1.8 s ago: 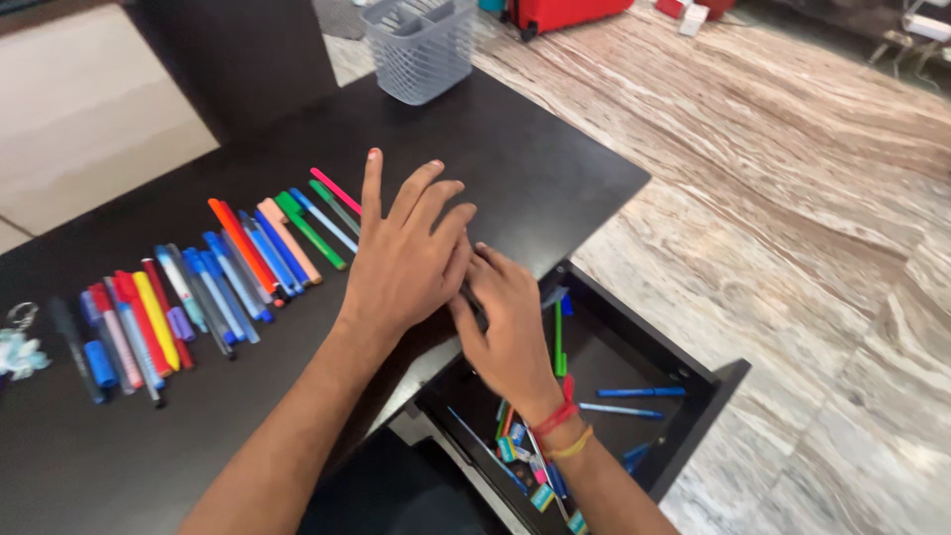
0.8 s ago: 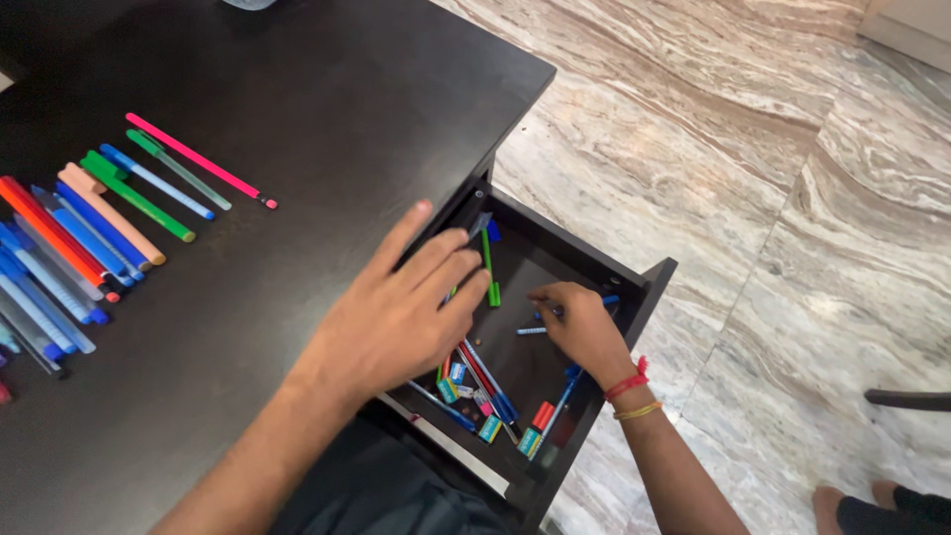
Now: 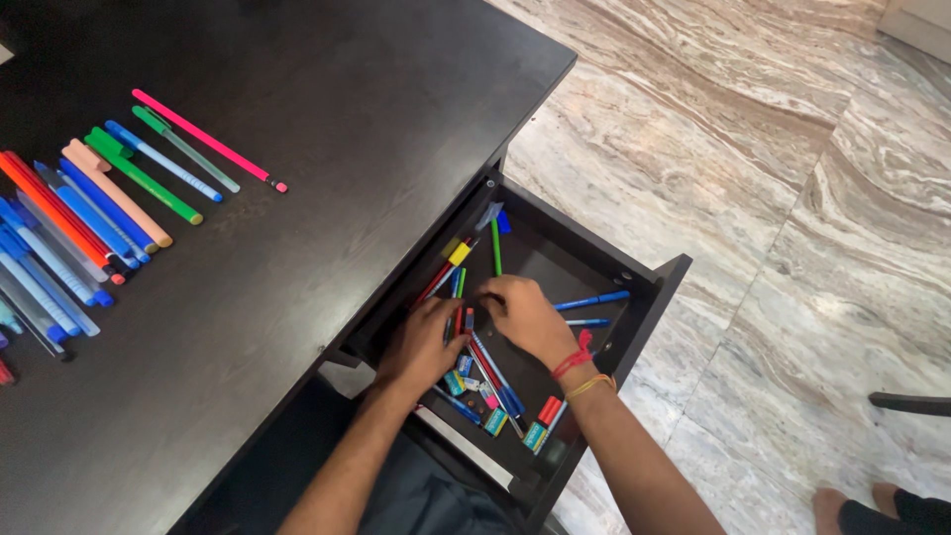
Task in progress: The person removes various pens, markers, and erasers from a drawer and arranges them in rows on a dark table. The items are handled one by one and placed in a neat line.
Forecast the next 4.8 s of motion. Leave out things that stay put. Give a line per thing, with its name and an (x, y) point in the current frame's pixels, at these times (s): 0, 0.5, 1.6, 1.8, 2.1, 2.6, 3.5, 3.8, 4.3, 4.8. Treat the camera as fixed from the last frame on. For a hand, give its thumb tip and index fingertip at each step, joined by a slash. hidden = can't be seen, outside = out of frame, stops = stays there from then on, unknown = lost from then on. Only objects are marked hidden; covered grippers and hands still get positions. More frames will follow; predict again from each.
orange and white eraser: (468, 318) (466, 318) (457, 296) (457, 291) (453, 293) (449, 289) (473, 209) (374, 131) (194, 43) (201, 79)
left hand: (468, 336)/(459, 299) (465, 333)/(453, 298) (452, 313)/(455, 291) (453, 312)/(452, 290) (450, 315)/(448, 281) (456, 312)/(447, 283) (445, 262)/(452, 171) (315, 177)/(334, 97) (110, 74)/(149, 20) (139, 128)/(173, 70)
right hand: (488, 301)/(480, 291) (488, 321)/(475, 309) (461, 297)/(467, 282) (461, 304)/(463, 283) (462, 304)/(457, 279) (455, 306)/(456, 277) (479, 249)/(493, 215) (392, 172)/(399, 138) (202, 70)/(197, 39) (197, 91)/(191, 70)

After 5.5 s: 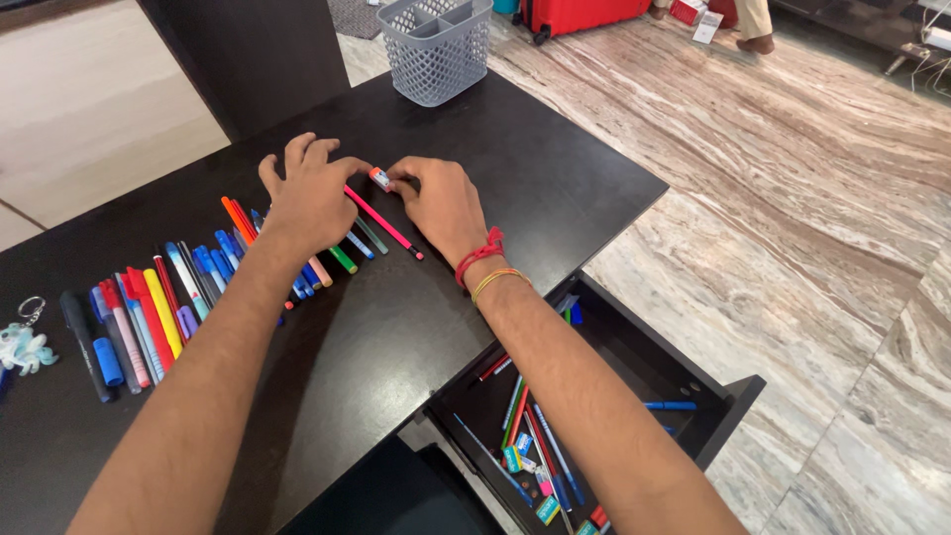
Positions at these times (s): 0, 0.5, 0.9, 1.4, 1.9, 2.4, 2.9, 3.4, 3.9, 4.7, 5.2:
yellow cap: (534, 334) (534, 334) (534, 334) (534, 334) (534, 334) (534, 334) (534, 334) (534, 334) (544, 344) (568, 371) (558, 360)
lime green pencil: (514, 412) (514, 412) (514, 412) (514, 412) (514, 412) (514, 412) (514, 412) (565, 388) (558, 401) stops
left hand: (340, 204)/(366, 173) (325, 208)/(354, 170) (359, 201)/(372, 174) (544, 347)/(563, 321) (527, 428)/(532, 410) (530, 419)/(514, 412) (529, 392)/(519, 379) (528, 399)/(534, 373) (530, 404)/(536, 387) stops
right hand: (393, 183)/(389, 173) (413, 188)/(407, 175) (460, 235)/(459, 227) (555, 316)/(553, 304) (585, 392)/(577, 381) (569, 376)/(560, 364) (565, 373)/(559, 362) (566, 372)/(561, 361) (570, 370)/(563, 359) (571, 361)/(560, 337) (562, 353)/(559, 342)

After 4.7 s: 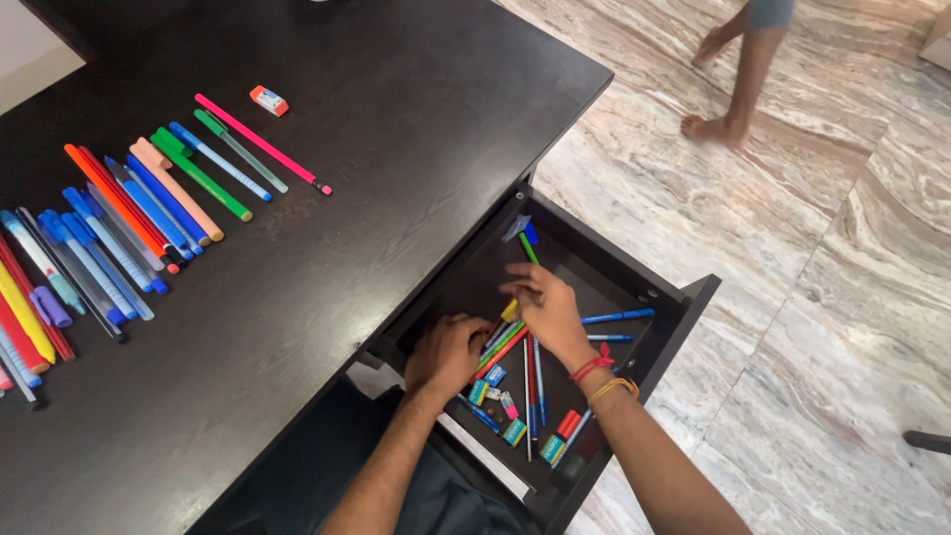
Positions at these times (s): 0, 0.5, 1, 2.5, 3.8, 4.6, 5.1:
yellow cap: (510, 309) (486, 305) (486, 305) (483, 300) (536, 281) (300, 128) (296, 123)
left hand: (482, 337)/(487, 330) (483, 340)/(486, 330) (483, 338)/(482, 319) (485, 308)/(482, 297) (539, 296)/(536, 261) (261, 171)/(265, 95) (263, 177)/(255, 94)
right hand: (522, 293)/(509, 268) (511, 285)/(508, 273) (520, 281)/(515, 272) (498, 312)/(491, 290) (547, 289)/(549, 261) (307, 143)/(294, 111) (302, 140)/(300, 120)

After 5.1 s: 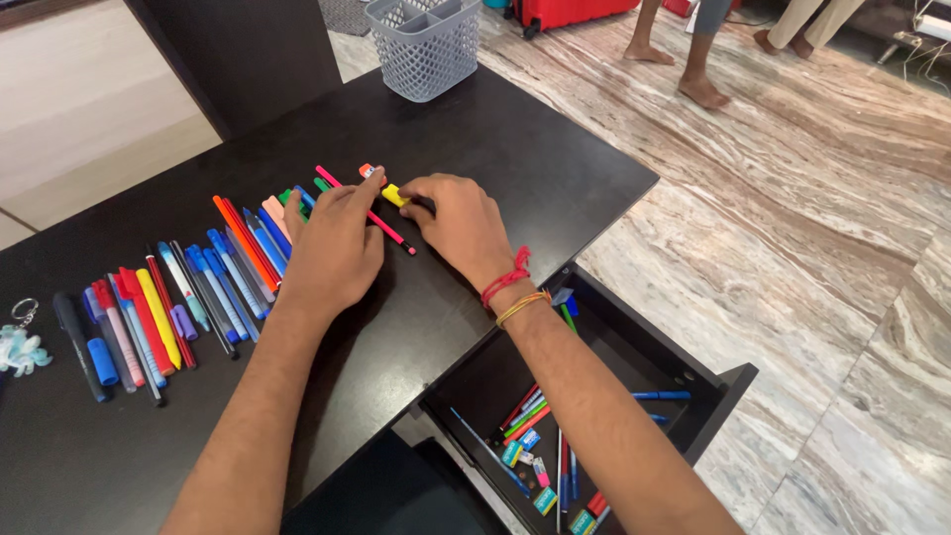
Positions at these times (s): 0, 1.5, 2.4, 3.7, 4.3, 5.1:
orange pencil: (528, 424) (528, 424) (528, 424) (528, 424) (574, 385) (573, 388)
lime green pencil: (526, 418) (526, 418) (566, 385) (571, 378) stops
left hand: (370, 234)/(376, 173) (467, 259)/(493, 227) (540, 421)/(525, 388) (542, 421)/(541, 377) (547, 423)/(543, 368) (545, 406)/(543, 369)
right hand: (406, 209)/(405, 194) (554, 324)/(545, 307) (595, 350)/(590, 341) (599, 347)/(595, 339) (606, 346)/(589, 334) (600, 337)/(597, 336)

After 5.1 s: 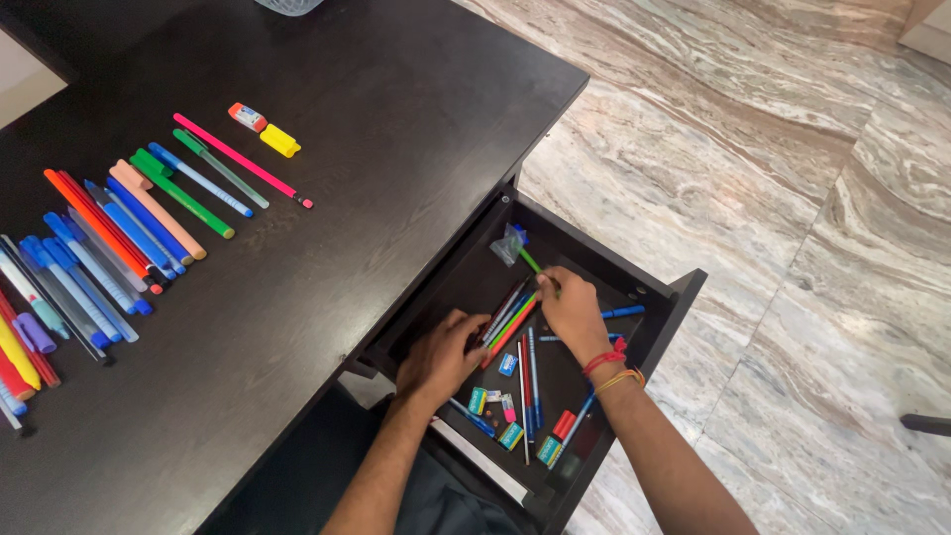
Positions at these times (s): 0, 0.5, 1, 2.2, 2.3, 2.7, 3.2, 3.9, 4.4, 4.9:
orange pencil: (511, 331) (511, 331) (508, 346) (510, 307) (511, 303) (516, 279) (554, 278) (261, 184) (32, 250) outside
left hand: (488, 356)/(484, 318) (488, 390)/(484, 369) (486, 381)/(479, 367) (486, 336)/(485, 334) (483, 333)/(484, 329) (479, 320)/(473, 295) (514, 321)/(502, 266) (277, 269)/(241, 238) (2, 200)/outside outside
right hand: (540, 275)/(539, 274) (539, 282)/(542, 281) (528, 289)/(532, 290) (533, 259)/(531, 273) (538, 258)/(534, 271) (560, 256)/(551, 256) (618, 238)/(608, 225) (269, 213)/(266, 178) (90, 280)/(83, 241) (90, 327)/(94, 294)

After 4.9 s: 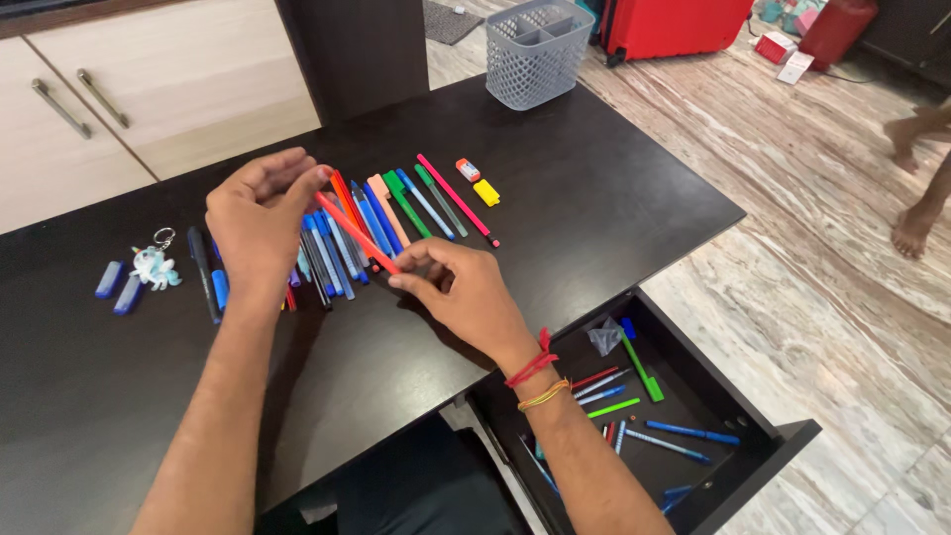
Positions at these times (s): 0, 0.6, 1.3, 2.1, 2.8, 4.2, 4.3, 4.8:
orange pencil: (357, 233) (395, 222) (403, 220) (409, 221) (419, 231) stops
left hand: (317, 169)/(305, 155) (356, 211)/(363, 163) (363, 220)/(376, 184) (374, 232)/(385, 209) (406, 236)/(409, 207) (571, 424)/(570, 416) (566, 420)/(562, 412) (572, 436)/(556, 428)
right hand: (391, 282)/(397, 263) (405, 257)/(413, 247) (423, 246)/(426, 236) (420, 261)/(429, 247) (484, 283)/(486, 271) (653, 385)/(655, 380) (654, 385)/(656, 381) (643, 385)/(647, 385)

